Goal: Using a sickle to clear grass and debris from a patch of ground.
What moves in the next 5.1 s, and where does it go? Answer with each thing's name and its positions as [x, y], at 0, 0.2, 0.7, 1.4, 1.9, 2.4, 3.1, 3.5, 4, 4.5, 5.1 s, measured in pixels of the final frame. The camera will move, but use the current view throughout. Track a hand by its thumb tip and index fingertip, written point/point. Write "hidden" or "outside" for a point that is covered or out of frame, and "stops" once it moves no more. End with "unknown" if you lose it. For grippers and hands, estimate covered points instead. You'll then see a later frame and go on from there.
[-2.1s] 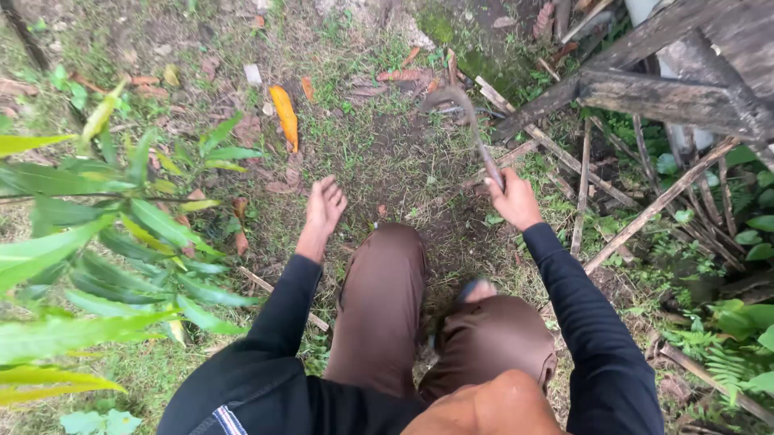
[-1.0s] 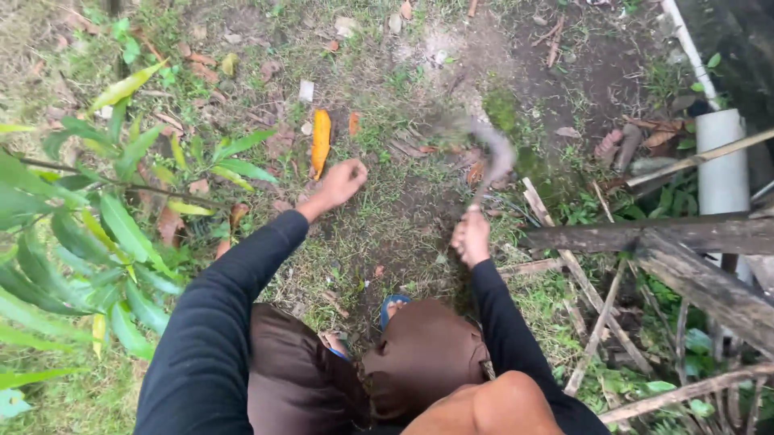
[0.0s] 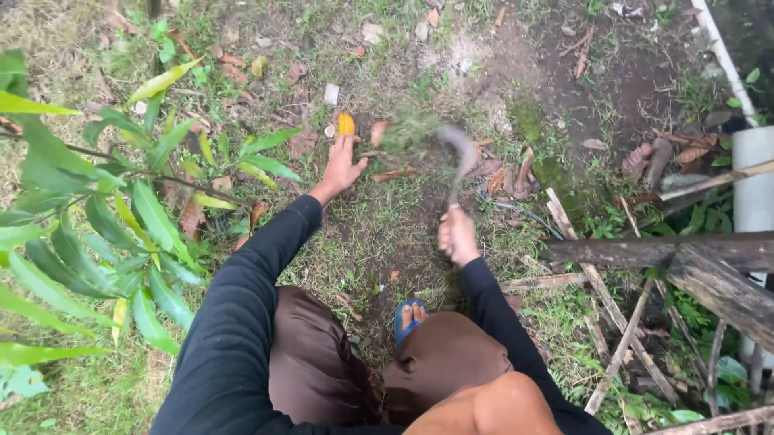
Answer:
curved metal sickle: [466, 163] [474, 138] [499, 151] [443, 179] [447, 187] [414, 188] [405, 161] [421, 179] [433, 201] [442, 217] [432, 170]
left hand: [365, 163]/[358, 138] [357, 151]/[348, 130] [372, 156]/[368, 137] [354, 152]/[349, 141] [359, 165]/[360, 146] [344, 147]/[343, 143] [329, 145]/[329, 141] [328, 145]/[328, 141] [354, 170]/[346, 171] [381, 205]/[379, 168] [385, 158]/[375, 154]
right hand: [456, 204]/[446, 217] [448, 188]/[434, 197] [484, 207]/[475, 225] [486, 198]/[470, 209] [527, 232]/[513, 243] [465, 190]/[453, 201] [413, 210]/[413, 224] [422, 222]/[419, 241] [443, 254]/[443, 267] [455, 267]/[456, 281] [425, 212]/[423, 228]

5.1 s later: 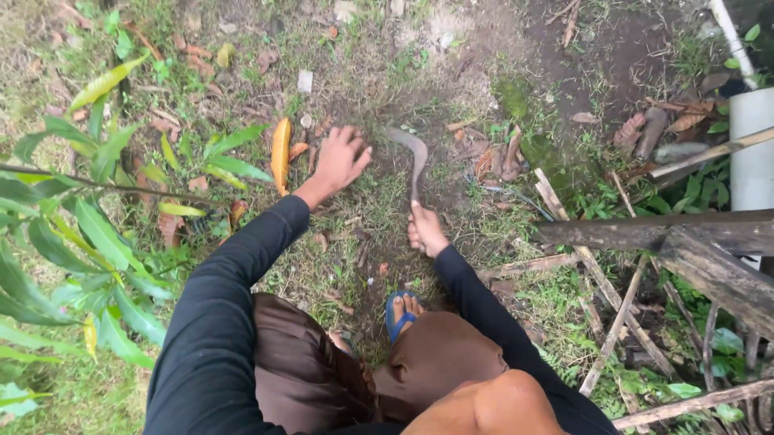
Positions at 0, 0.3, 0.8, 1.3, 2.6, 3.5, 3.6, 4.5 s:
curved metal sickle: [420, 160] [530, 121] [528, 103] [475, 96] [454, 159] [491, 149] [383, 175] [473, 89]
left hand: [369, 151]/[359, 146] [340, 143]/[348, 127] [350, 143]/[347, 119] [350, 144]/[345, 121] [340, 148]/[342, 143] [331, 138]/[331, 132] [330, 136]/[329, 129] [299, 150]/[299, 136]
right hand: [414, 203]/[412, 220] [467, 157]/[455, 162] [486, 144]/[468, 151] [460, 143]/[442, 159] [442, 207]/[435, 221] [451, 189]/[435, 203] [382, 225]/[381, 236] [453, 144]/[439, 159]

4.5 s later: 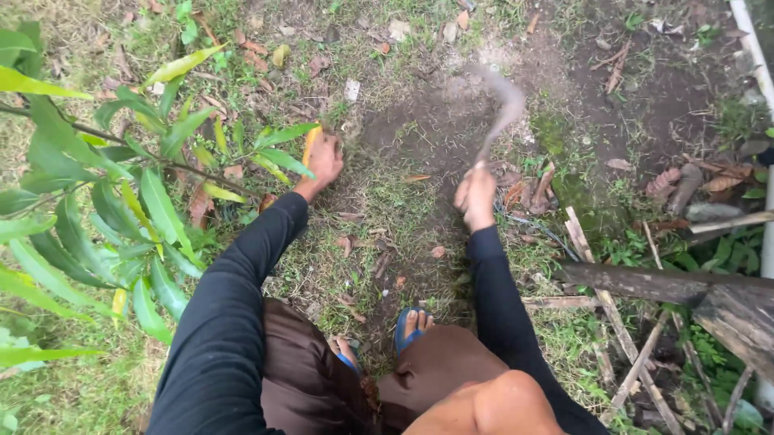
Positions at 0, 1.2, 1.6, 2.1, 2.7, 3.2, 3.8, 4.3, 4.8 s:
curved metal sickle: [509, 114] [448, 70] [381, 86] [391, 101] [370, 81] [362, 93] [422, 48] [391, 75] [430, 76]
left hand: [336, 153]/[338, 140] [339, 154]/[344, 160] [319, 166]/[300, 146] [365, 55]/[357, 38] [343, 75]/[336, 57] [339, 80]/[331, 61] [344, 82]/[337, 62] [343, 86]/[336, 66] [339, 89]/[331, 72]
right hand: [484, 162]/[468, 175] [445, 124]/[437, 135] [400, 134]/[400, 145] [409, 153]/[409, 151] [404, 117]/[405, 123] [393, 122]/[394, 130] [430, 99]/[427, 113] [413, 131]/[412, 136] [436, 133]/[437, 140]

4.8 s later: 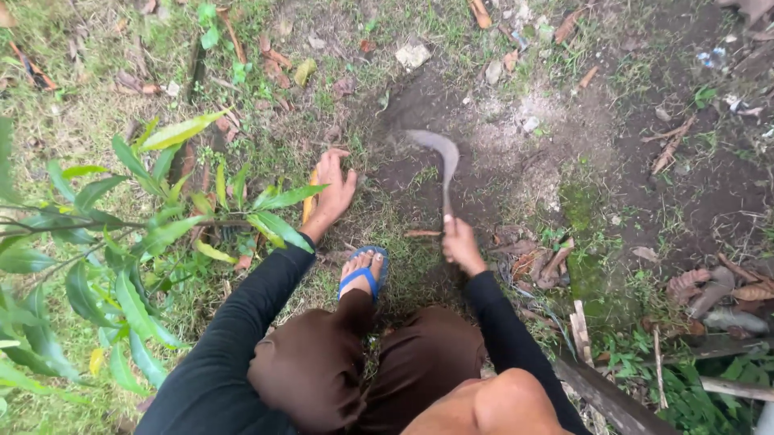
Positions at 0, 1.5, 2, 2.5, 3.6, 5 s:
curved metal sickle: [450, 163] [632, 153] [618, 140] [579, 127] [582, 146] [650, 92]
left hand: [351, 173]/[346, 155] [357, 185]/[352, 174] [394, 184]/[396, 171] [396, 183]/[400, 172] [397, 179]/[400, 170] [450, 97]/[453, 94]
right hand: [445, 224]/[445, 229] [550, 159]/[530, 160] [564, 168]/[544, 177] [530, 174]/[520, 182] [525, 192]/[516, 200] [591, 156]/[586, 167]

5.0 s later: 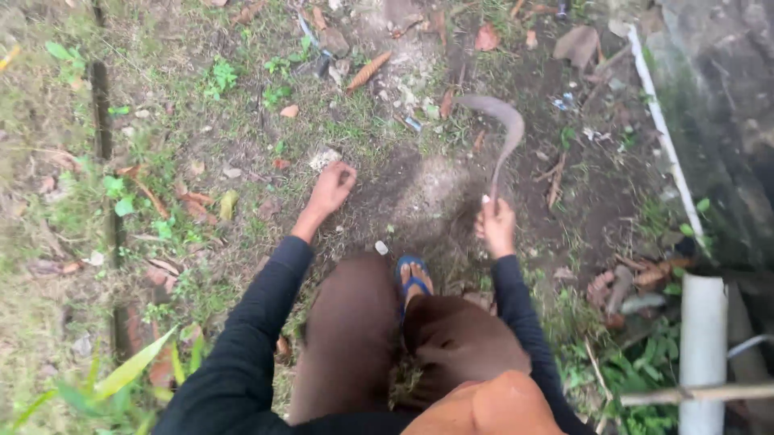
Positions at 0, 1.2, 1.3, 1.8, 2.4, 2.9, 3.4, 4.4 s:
curved metal sickle: [513, 138] [400, 149] [401, 152] [415, 118] [461, 114] [484, 137] [444, 153] [503, 125]
left hand: [352, 177]/[353, 174] [282, 115]/[279, 105] [272, 112]/[271, 105] [314, 126]/[310, 116] [321, 124]/[317, 114] [304, 152]/[304, 143] [258, 195]/[253, 174] [321, 161]/[318, 167]
right hand: [486, 198]/[485, 207] [393, 197]/[393, 214] [400, 201]/[400, 214] [417, 166]/[416, 183] [447, 167]/[438, 185] [460, 199]/[456, 210] [450, 214]/[454, 222] [463, 217]/[459, 222]

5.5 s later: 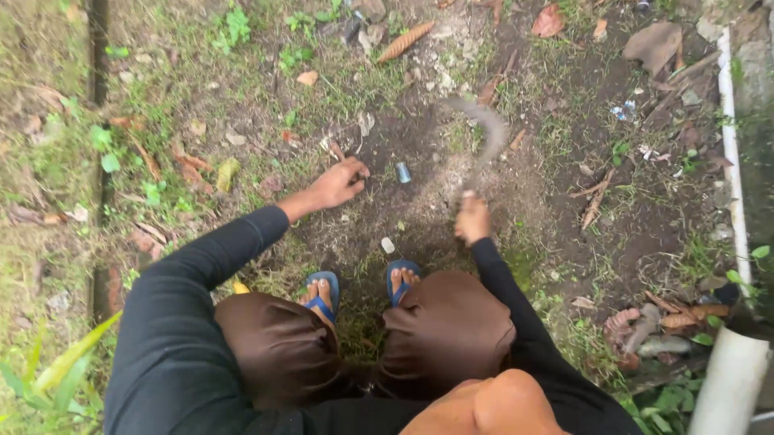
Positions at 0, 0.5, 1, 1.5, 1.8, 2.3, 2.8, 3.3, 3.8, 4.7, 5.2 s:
curved metal sickle: [493, 140] [500, 155] [479, 136] [411, 137] [422, 118] [416, 109] [452, 91] [455, 116] [462, 109] [350, 156] [369, 146]
long rolled brown leaf: [405, 41] [405, 41] [405, 41] [405, 41] [405, 41] [405, 41] [405, 41] [405, 41] [405, 41] [405, 41] [387, 102]
small blue plastic tube: [403, 172] [385, 219] [361, 235] stops
left hand: [360, 184]/[365, 175] [361, 173]/[367, 162] [327, 148]/[330, 133] [321, 132]/[321, 117] [324, 128]/[312, 101] [320, 130]/[311, 100] [318, 131]/[311, 99] [311, 140]/[303, 108] [316, 141]/[307, 108] [293, 138]/[280, 108] [278, 128]/[266, 100]
right hand: [465, 201]/[463, 207] [481, 217]/[477, 227] [468, 201]/[470, 207] [413, 194]/[409, 205] [404, 169]/[397, 184] [402, 171]/[398, 195] [428, 141]/[416, 159] [431, 169]/[422, 182] [435, 167]/[432, 178] [386, 205]/[389, 209] [392, 190]/[398, 205]

